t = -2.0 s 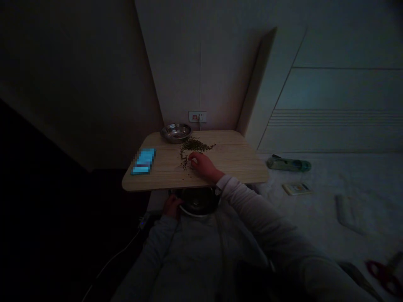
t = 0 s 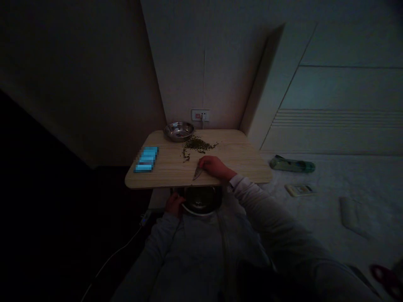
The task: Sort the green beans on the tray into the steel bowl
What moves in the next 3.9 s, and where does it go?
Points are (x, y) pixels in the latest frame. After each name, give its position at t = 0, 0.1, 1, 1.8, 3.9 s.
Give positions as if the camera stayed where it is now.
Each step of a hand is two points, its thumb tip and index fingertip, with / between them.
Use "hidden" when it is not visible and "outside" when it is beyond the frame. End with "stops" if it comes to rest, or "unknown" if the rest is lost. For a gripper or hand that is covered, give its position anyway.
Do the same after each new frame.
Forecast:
small clear plastic scraper: (198, 172) (198, 171) (209, 167) (208, 169) (206, 169)
right hand: (203, 167)/(199, 169) (203, 166)/(200, 167) (219, 166)/(214, 163) (216, 167)/(211, 164) (212, 175)/(208, 174)

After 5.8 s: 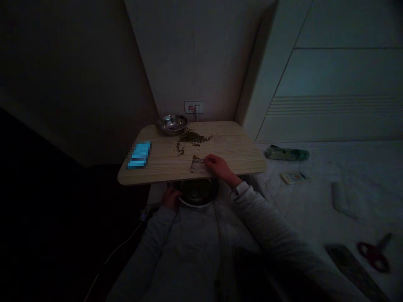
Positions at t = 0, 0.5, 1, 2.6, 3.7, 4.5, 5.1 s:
small clear plastic scraper: (199, 164) (199, 163) (198, 163) (198, 166) (204, 155) stops
left hand: (182, 193)/(178, 191) (182, 192)/(178, 192) (182, 193)/(178, 191) (182, 192)/(179, 190) (185, 195)/(186, 186) stops
right hand: (206, 164)/(203, 164) (206, 163)/(203, 164) (205, 164)/(202, 165) (204, 166)/(202, 168) (212, 154)/(210, 153) stops

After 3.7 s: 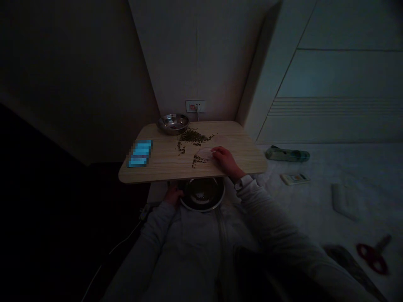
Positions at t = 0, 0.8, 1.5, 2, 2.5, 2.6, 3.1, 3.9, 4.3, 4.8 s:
small clear plastic scraper: (205, 154) (205, 154) (205, 154) (207, 151) (206, 152) (206, 152) (206, 152) (203, 153) (200, 156) (198, 158)

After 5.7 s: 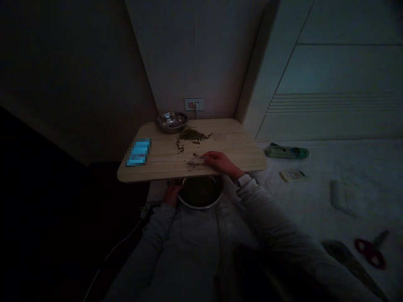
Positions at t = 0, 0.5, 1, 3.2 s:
small clear plastic scraper: (197, 160) (203, 157) (202, 157) (208, 155)
right hand: (205, 163)/(201, 159) (212, 155)/(207, 154) (211, 156)/(207, 155) (218, 153)/(213, 154)

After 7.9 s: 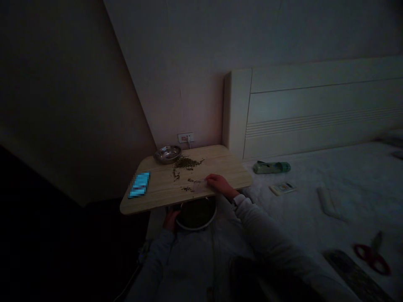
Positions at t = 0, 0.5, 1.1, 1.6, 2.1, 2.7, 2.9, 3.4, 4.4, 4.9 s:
right hand: (208, 182)/(204, 182) (207, 185)/(204, 184) (209, 181)/(208, 180) (208, 181)/(206, 180) (207, 182)/(206, 181) (206, 184)/(205, 184) (205, 186)/(204, 185) (201, 187)/(201, 187) (202, 178)/(201, 179) (202, 178)/(202, 180)

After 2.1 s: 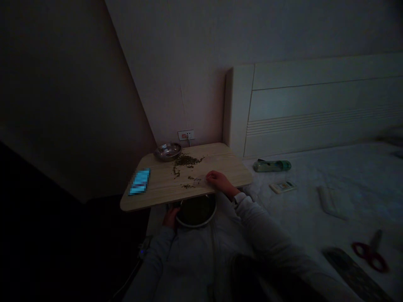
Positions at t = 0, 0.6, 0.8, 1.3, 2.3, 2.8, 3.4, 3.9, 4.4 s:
right hand: (208, 180)/(206, 179) (206, 182)/(205, 181) (205, 184)/(204, 183) (201, 185)/(201, 185) (203, 176)/(201, 177) (203, 176)/(202, 177) (204, 176)/(203, 178) (204, 180)/(203, 183) (204, 175)/(203, 177)

